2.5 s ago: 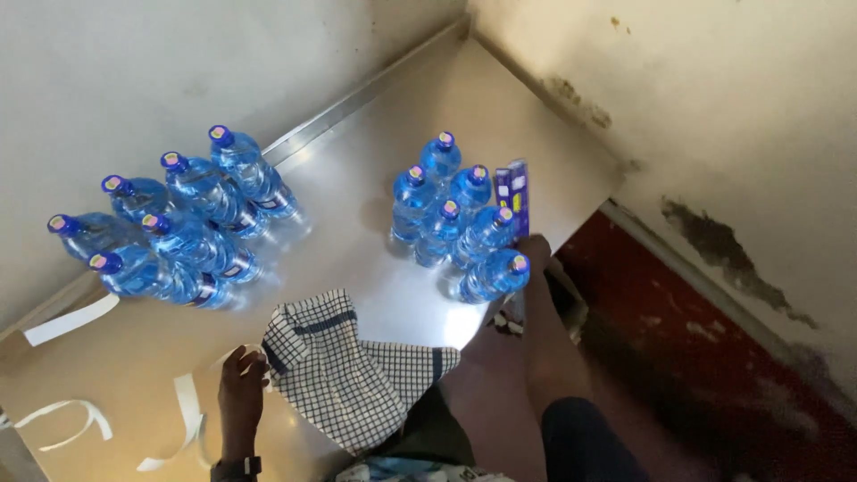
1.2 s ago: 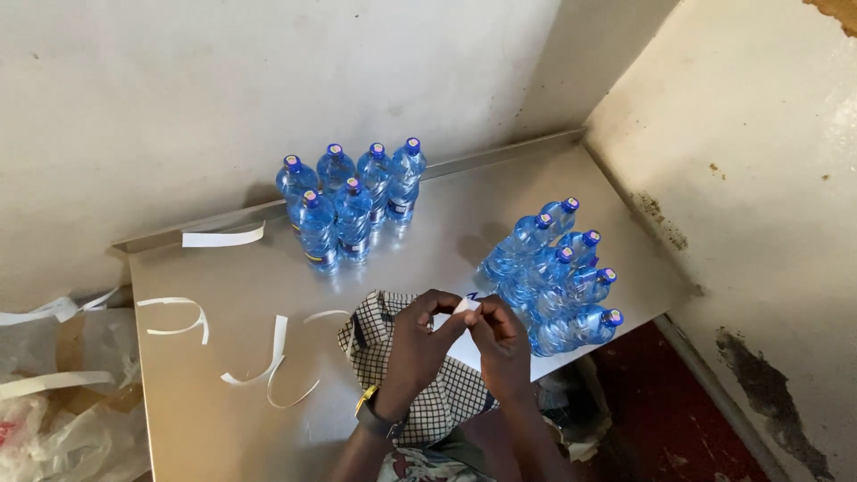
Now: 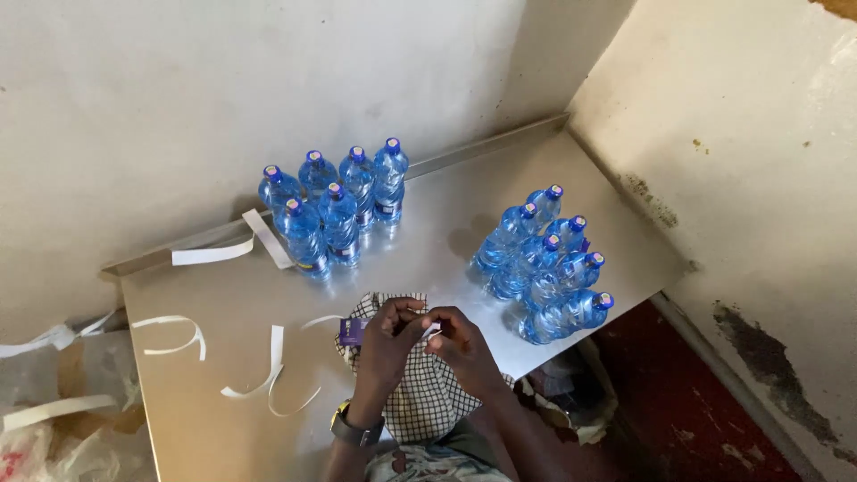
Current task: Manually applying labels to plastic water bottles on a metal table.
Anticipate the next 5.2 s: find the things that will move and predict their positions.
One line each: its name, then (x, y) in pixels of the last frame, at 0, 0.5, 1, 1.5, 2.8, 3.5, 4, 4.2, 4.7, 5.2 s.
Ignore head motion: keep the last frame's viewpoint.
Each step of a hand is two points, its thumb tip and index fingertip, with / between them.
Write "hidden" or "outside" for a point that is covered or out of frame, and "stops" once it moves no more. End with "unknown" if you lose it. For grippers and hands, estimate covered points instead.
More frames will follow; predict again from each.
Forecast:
blue plastic water bottle: (525, 268) (525, 268) (525, 268) (527, 269) (406, 358) (406, 358) (384, 367) (382, 366) (390, 367) (406, 302)
purple bottle label: (388, 329) (235, 272) (435, 280) (499, 398) (404, 398) (401, 402) (383, 408) (378, 405) (385, 401) (397, 353)
thin white backing strip: hidden (346, 319) (327, 297) stops
left hand: (426, 318)/(424, 305) (143, 320)/(137, 323) (458, 340)/(453, 315) (545, 292)/(509, 260) (393, 394)/(389, 409) (390, 389)/(387, 404) (375, 401)/(378, 404) (386, 426)/(373, 405) (363, 384)/(360, 394) (417, 360)/(373, 338)
right hand: (429, 337)/(422, 322) (377, 335)/(373, 341) (459, 318)/(460, 323) (539, 412)/(534, 418) (437, 392)/(440, 388) (435, 396)/(441, 390) (404, 379)/(399, 379) (394, 411)/(387, 384) (404, 330)/(389, 339) (422, 287)/(398, 290)

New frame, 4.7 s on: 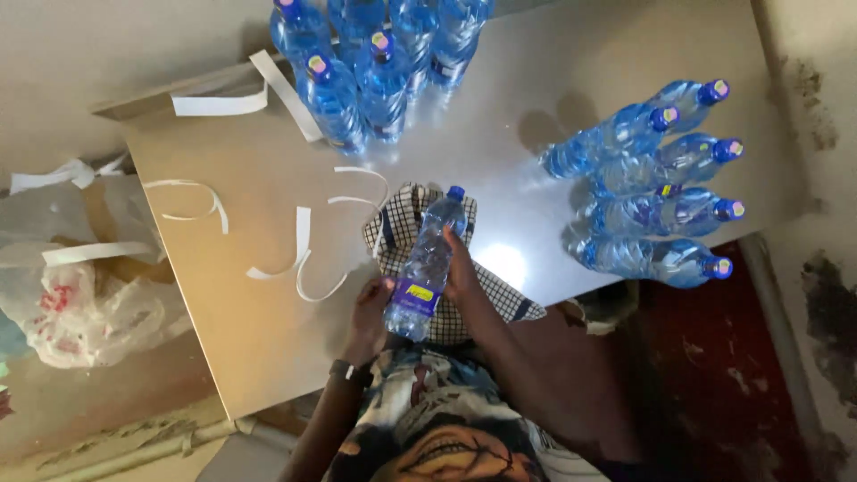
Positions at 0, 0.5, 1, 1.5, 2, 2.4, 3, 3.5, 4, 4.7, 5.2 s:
blue plastic water bottle: (426, 265) (456, 209) (455, 133) (438, 77) (431, 86) stops
purple bottle label: (416, 296) (437, 262) (423, 160) hidden hidden hidden hidden hidden hidden hidden hidden
purple bottle label: hidden hidden hidden hidden hidden (661, 183) (673, 211) (676, 236) (489, 277) (476, 244) (466, 269)
wide white backing strip: (301, 244) (301, 244) (301, 244) (288, 226) (213, 213) stops
wide white backing strip: hidden hidden hidden hidden hidden hidden hidden hidden hidden (379, 215) (260, 130)
left hand: (395, 278)/(391, 287) (460, 281)/(411, 240) (359, 241)/(347, 223) (317, 247)/(288, 231) (298, 228)/(264, 210) (296, 240)/(258, 224) (386, 229)/(347, 194) (520, 268)/(526, 233) (483, 278)/(473, 238) (339, 207)/(342, 224) (312, 198)/(321, 183)
right hand: (445, 225)/(427, 229) (478, 187)/(447, 184) (439, 131)/(481, 96) (419, 106)/(460, 60) (665, 286)/(655, 284) (632, 221)/(646, 224) (688, 250)/(676, 247) (679, 307)/(667, 298) (548, 298)/(535, 259) (511, 263)/(520, 248) (480, 263)/(474, 264)

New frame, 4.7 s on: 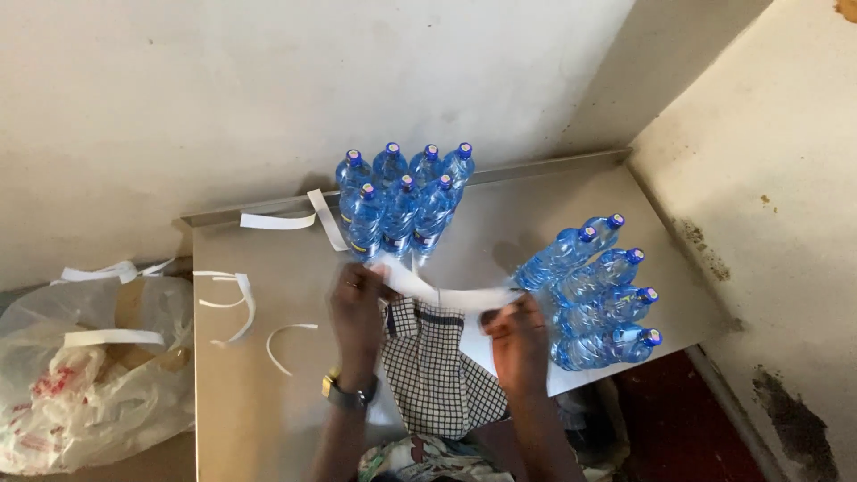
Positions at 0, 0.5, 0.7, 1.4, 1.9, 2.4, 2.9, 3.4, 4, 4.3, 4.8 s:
blue plastic water bottle: (553, 261) (553, 261) (553, 261) (553, 261) (553, 261) (553, 261) (486, 303) (441, 334) stops
purple bottle label: (475, 300) (465, 335) (445, 328) (179, 304) (371, 283) (515, 401) (537, 410) (431, 366) (436, 368) (436, 365) (433, 372)
wide white backing strip: (404, 278) (307, 238) stops
thin white backing strip: hidden hidden hidden (383, 268) (299, 335) stops
left hand: (379, 269)/(379, 281) (343, 284)/(351, 275) (434, 308)/(440, 310) (71, 358)/(87, 356) (421, 334)/(409, 304) (546, 301)/(524, 259) (509, 292)/(481, 293) (454, 387)/(435, 339) (418, 367)/(414, 373) stops
right hand: (502, 308)/(507, 300) (476, 328)/(472, 329) (461, 313)/(457, 320) (425, 295)/(422, 293) (424, 317)/(428, 319) (562, 435)/(557, 437) (575, 421)/(580, 415) (471, 369)/(473, 370) (471, 371)/(470, 380) (472, 370)/(472, 378) (467, 375)/(466, 382)

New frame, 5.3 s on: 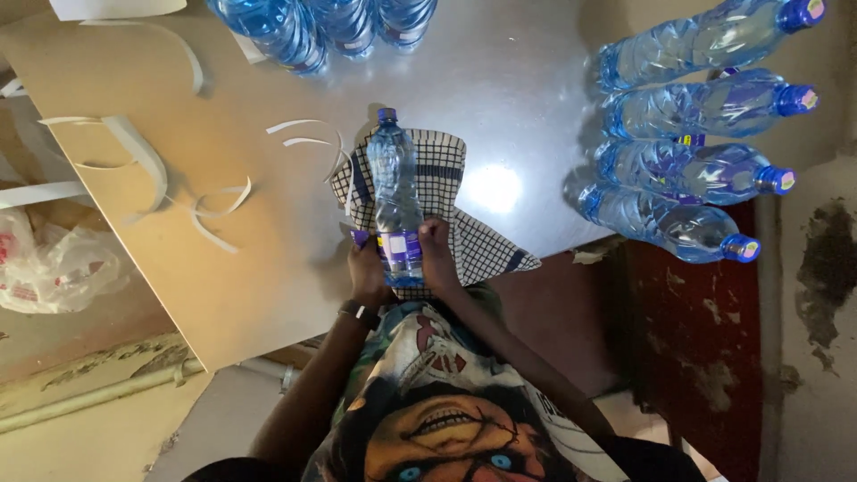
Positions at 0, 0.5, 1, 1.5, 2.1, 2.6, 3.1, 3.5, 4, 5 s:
blue plastic water bottle: (396, 199) (385, 201) (388, 204) (438, 183) (494, 48) outside outside stops
purple bottle label: (395, 245) (386, 241) (388, 238) (415, 237) (458, 72) hidden hidden hidden hidden hidden
purple bottle label: hidden hidden hidden hidden hidden hidden hidden (698, 133) outside (469, 362)
left hand: (378, 226)/(385, 240) (370, 225)/(386, 231) (362, 221)/(359, 235) (424, 258)/(382, 204) (338, 202)/(370, 187) (356, 201)/(359, 189) (373, 211)/(369, 191) (392, 213)/(378, 195) (468, 223)/(465, 199) (469, 432)/(498, 316)
right hand: (428, 221)/(422, 224) (413, 263)/(399, 212) (407, 152)/(380, 156) (502, 145)/(437, 122) (462, 64)/(535, 9) (458, 20)/outside (657, 226)/(647, 237) (679, 171)/(677, 175) (798, 272)/(812, 266) (475, 348)/(477, 338)

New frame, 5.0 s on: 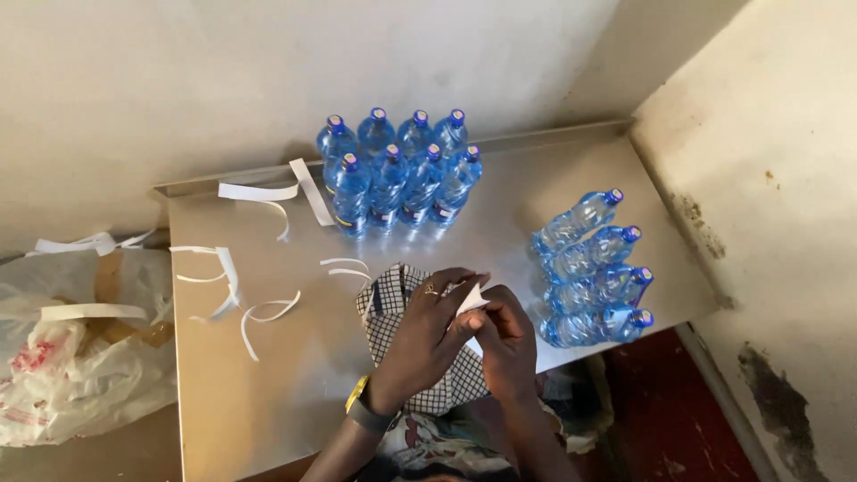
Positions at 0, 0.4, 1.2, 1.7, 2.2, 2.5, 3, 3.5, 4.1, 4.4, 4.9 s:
blue plastic water bottle: (596, 325) (596, 325) (596, 325) (596, 325) (596, 325) (596, 325) (602, 333) (439, 320) (428, 318) stops
purple bottle label: (471, 311) (442, 304) (431, 303) (317, 271) (216, 265) (413, 290) (529, 460) (508, 400) (417, 356) stops
thin white backing strip: hidden hidden hidden (421, 281) (335, 269) (261, 280) stops
left hand: (475, 319)/(485, 276) (430, 294)/(435, 278) (407, 277)/(413, 269) (243, 288)/(257, 282) (290, 300)/(259, 281) (446, 337)/(441, 308) (614, 365)/(596, 316) (461, 311)/(440, 302) (414, 354)/(409, 337) (412, 345)/(407, 341) (409, 350)/(401, 340)
right hand: (474, 310)/(474, 314) (458, 310)/(459, 318) (449, 295)/(444, 304) (440, 273)/(433, 277) (360, 268)/(361, 254) (447, 310)/(453, 308) (577, 473)/(574, 476) (556, 406)/(559, 407) (457, 354)/(459, 359) stops

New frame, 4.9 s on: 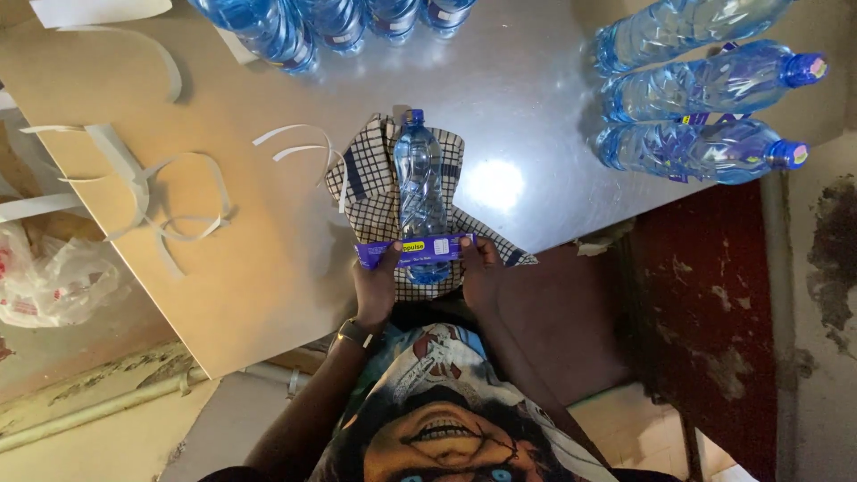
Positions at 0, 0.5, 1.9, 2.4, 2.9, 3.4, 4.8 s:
blue plastic water bottle: (422, 198) (413, 198) (411, 197) (468, 194) (459, 47) (447, 45) (447, 45)
purple bottle label: (414, 249) (403, 248) (398, 264) (437, 277) hidden hidden (454, 143)
purple bottle label: (756, 123) (756, 123) (756, 123) (756, 123) (756, 123) (756, 123) (533, 216)
left hand: (402, 242)/(391, 229) (386, 230)/(384, 240) (366, 246)/(349, 229) (450, 288)/(454, 206) (458, 84)/(423, 34) (424, 100)/(392, 58) (545, 247)/(537, 218)
right hand: (468, 239)/(461, 245) (443, 235)/(439, 243) (447, 153)/(391, 149) (491, 165)/(452, 129) (435, 79)/(491, 12) (634, 214)/(622, 209) (548, 233)/(540, 227)

